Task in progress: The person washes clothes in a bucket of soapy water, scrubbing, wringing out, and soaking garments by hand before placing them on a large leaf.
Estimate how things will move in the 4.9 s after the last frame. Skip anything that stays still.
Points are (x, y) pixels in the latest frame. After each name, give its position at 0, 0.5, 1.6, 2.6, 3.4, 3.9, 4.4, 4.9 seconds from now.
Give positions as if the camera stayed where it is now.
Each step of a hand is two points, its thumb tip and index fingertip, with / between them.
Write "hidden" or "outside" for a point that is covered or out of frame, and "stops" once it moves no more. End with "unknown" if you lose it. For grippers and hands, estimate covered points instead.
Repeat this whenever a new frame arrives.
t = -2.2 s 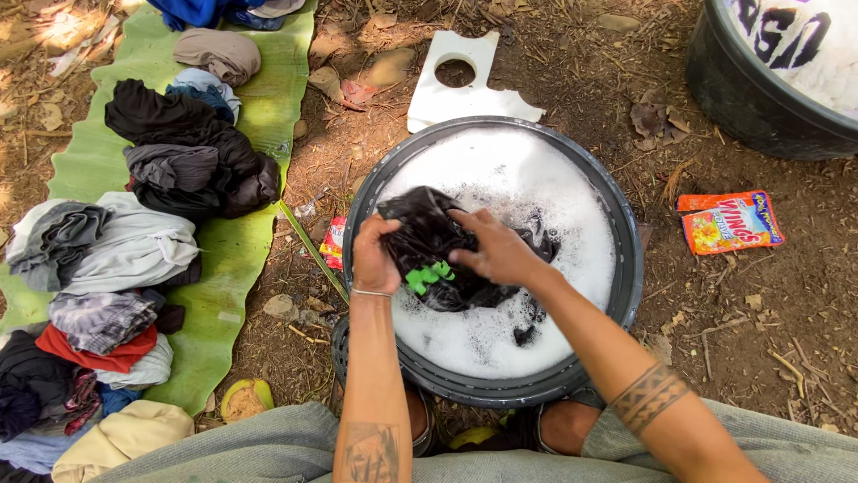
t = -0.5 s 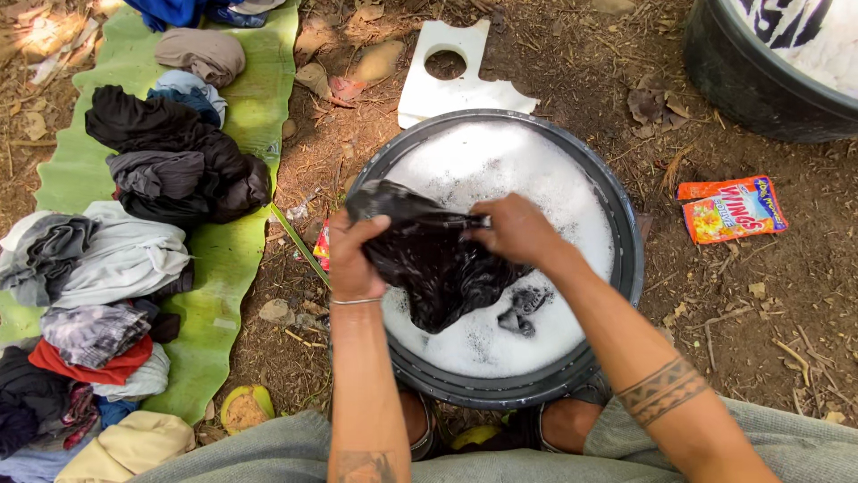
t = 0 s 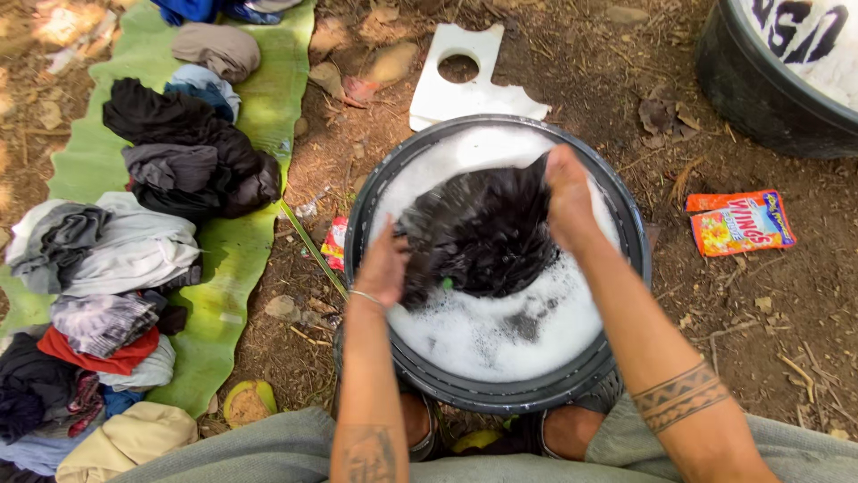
black shirt with green lettering: (480, 235) (478, 242) (500, 244) (454, 254) (495, 240) (462, 253) (471, 230) (499, 243)
left hand: (390, 211)/(410, 233) (461, 233)/(469, 239) (435, 222)/(447, 225) (386, 232)/(378, 237) (448, 234)/(460, 242) (399, 202)/(399, 191) (392, 208)/(394, 204) (451, 225)/(478, 233)
right hand: (539, 148)/(525, 160) (420, 286)/(434, 282) (450, 245)/(452, 246) (458, 253)/(459, 224) (427, 259)/(437, 268) (483, 246)/(470, 250) (536, 150)/(521, 149) (417, 327)/(444, 319)

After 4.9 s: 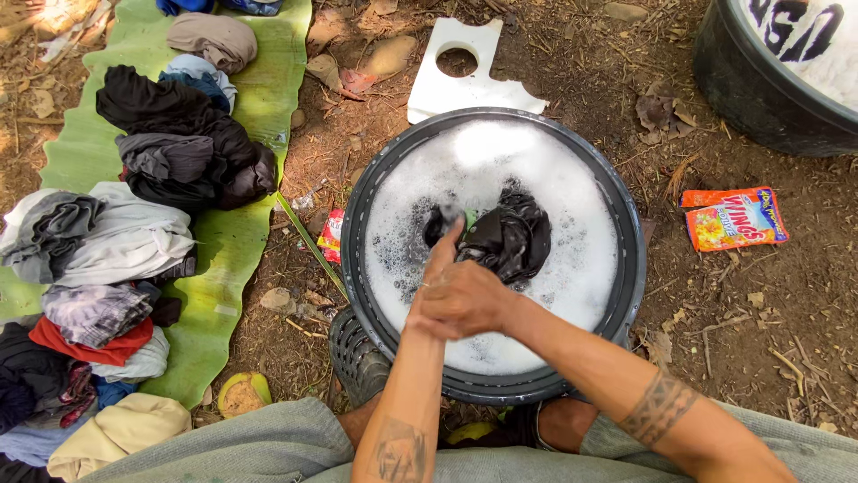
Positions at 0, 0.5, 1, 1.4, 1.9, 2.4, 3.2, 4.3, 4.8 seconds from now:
black shirt with green lettering: (501, 237) (500, 242) (436, 242) (473, 217) (477, 235) (462, 255) (497, 244) (487, 236) (507, 245)
left hand: (453, 219)/(480, 228) (456, 223)/(459, 237) (396, 175)/(412, 184) (372, 198)/(396, 200) (460, 237)/(462, 229) (421, 213)/(423, 208) (465, 233)/(481, 235) (454, 191)/(473, 192) (456, 225)/(486, 231)
right hand: (418, 320)/(445, 312) (418, 299)/(431, 309) (454, 242)/(452, 213) (563, 145)/(545, 168) (430, 265)/(440, 266) (459, 248)/(462, 212) (414, 318)/(437, 307) (512, 206)/(502, 178) (430, 288)/(434, 275)

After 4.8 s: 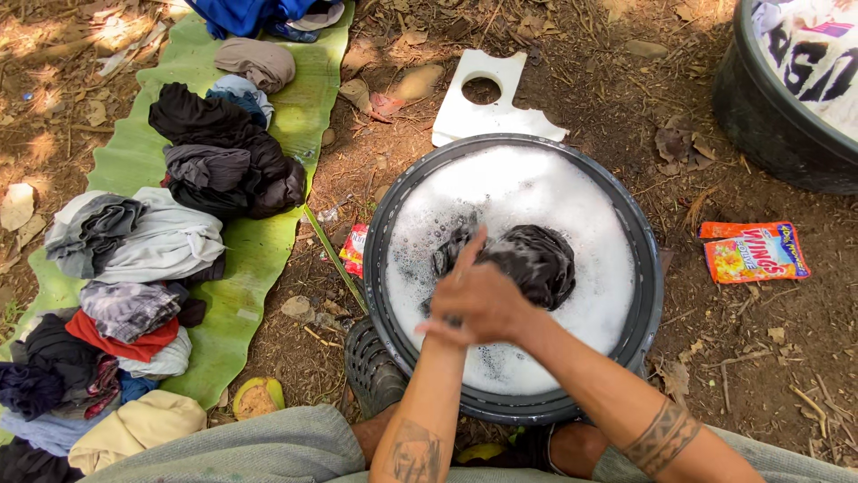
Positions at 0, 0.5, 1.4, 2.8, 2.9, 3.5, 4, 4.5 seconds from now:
black shirt with green lettering: (516, 266) (497, 284) (506, 281) (495, 259) (499, 256) (502, 266) (510, 266) (512, 221)
left hand: (467, 244)/(496, 252) (468, 245)/(470, 257) (450, 239)/(486, 252) (486, 242)/(503, 238) (493, 242)/(511, 238) (435, 239)/(452, 241) (423, 218)/(422, 232) (529, 276)/(505, 250)
right hand: (440, 303)/(444, 290) (502, 220)/(507, 241) (506, 253)/(497, 235) (514, 268)/(505, 244) (507, 264)/(505, 241) (570, 230)/(602, 226) (563, 226)/(593, 225) (502, 301)/(489, 248)

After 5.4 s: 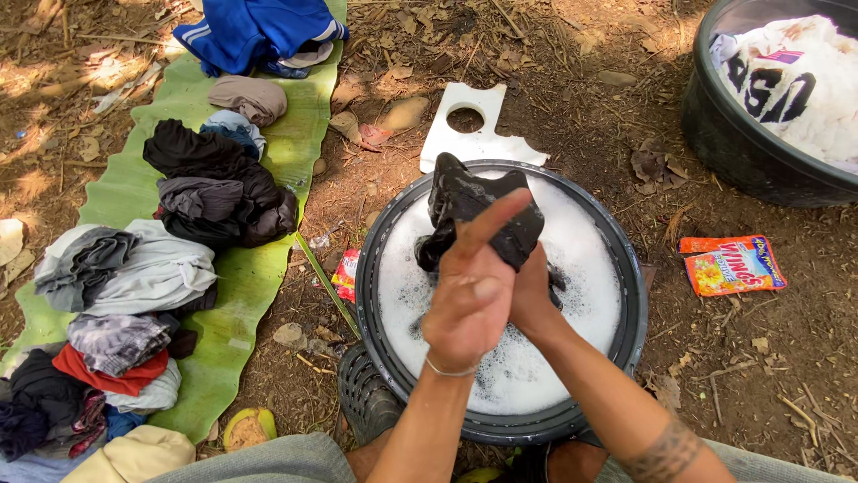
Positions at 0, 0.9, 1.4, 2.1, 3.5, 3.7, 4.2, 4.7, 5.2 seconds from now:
black shirt with green lettering: (480, 215) (534, 252) (490, 290) (496, 317) (506, 276) (525, 244) (565, 193) (477, 165) (512, 236)
left hand: (480, 288)/(507, 195) (453, 242)/(431, 198) (471, 289)/(456, 270) (475, 289)/(455, 288) (461, 223)/(445, 193) (471, 219)/(458, 192) unknown
right hand: (478, 245)/(481, 223) (658, 199)/(642, 162) (523, 290)/(515, 237) (513, 267)/(504, 253) (580, 228)/(552, 200) (620, 185)/(612, 144) (473, 220)/(539, 106) (476, 231)/(474, 208) (606, 197)/(564, 185)

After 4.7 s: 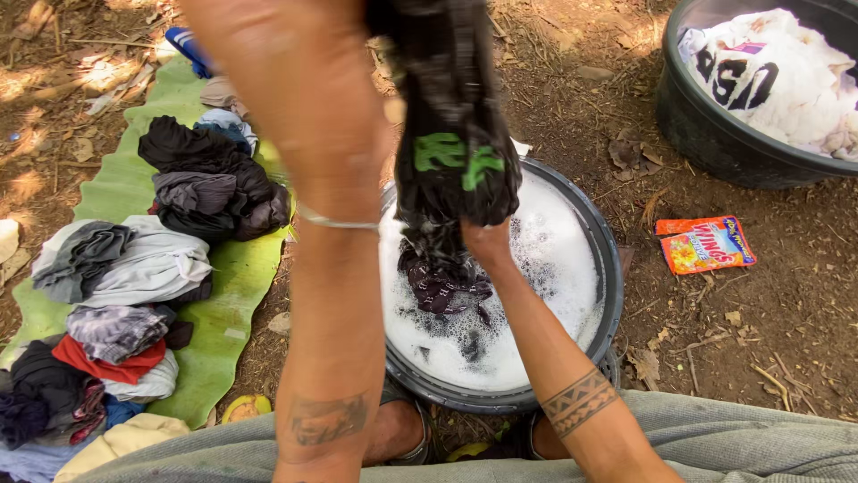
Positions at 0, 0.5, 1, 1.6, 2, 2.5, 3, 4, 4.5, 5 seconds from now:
black shirt with green lettering: (453, 134) (492, 214) (477, 209) (471, 216) (474, 232) (457, 217) (480, 227) (504, 233) stops
left hand: outside (392, 232)/(401, 235) (415, 205)/(456, 203) (417, 205)/(436, 206) (433, 216)/(463, 223) (424, 201)/(418, 200) (494, 227)/(483, 193) (517, 230)/(533, 205) stops
right hand: (458, 210)/(455, 187) (574, 173)/(536, 162) (527, 180)/(490, 172) (532, 215)/(480, 201) (507, 215)/(489, 202) (487, 226)/(473, 211) (498, 206)/(468, 207) (497, 200)/(481, 193) (506, 191)/(479, 191) (502, 195)/(484, 186)

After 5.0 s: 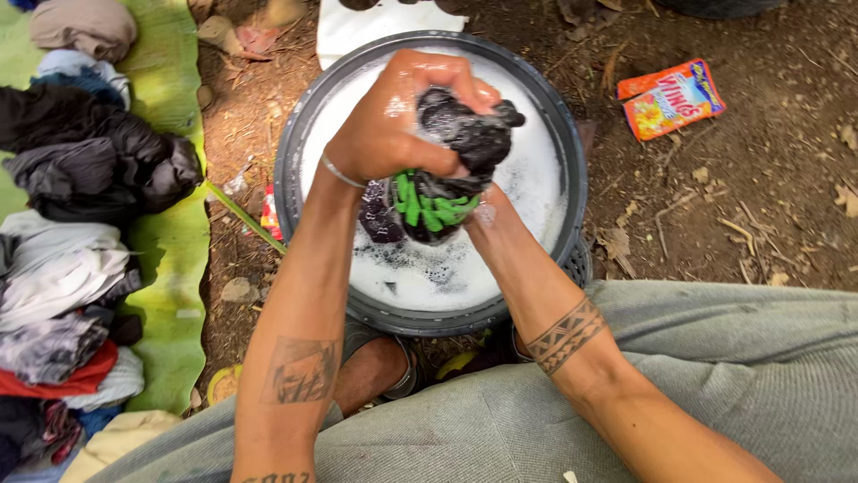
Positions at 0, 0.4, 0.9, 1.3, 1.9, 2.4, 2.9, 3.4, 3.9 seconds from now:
black shirt with green lettering: (449, 164) (448, 161) (350, 169) (313, 199) (316, 179) (317, 178) (112, 212) (31, 174) (54, 191)
left hand: (459, 168)/(469, 126) (447, 175)/(461, 126) (321, 141)/(316, 125) (265, 187)/(275, 177) (270, 163)/(272, 156) (280, 159)/(278, 153) (75, 256)/(77, 229) (17, 173)/outside (97, 187)/(53, 179)
right hand: (435, 116)/(412, 108) (424, 148)/(405, 121) (424, 141)/(422, 167) (434, 203)/(456, 173) (445, 185)/(456, 174) (428, 165)/(438, 155) (434, 224)/(436, 184) (435, 217)/(456, 176) (444, 221)/(455, 183)

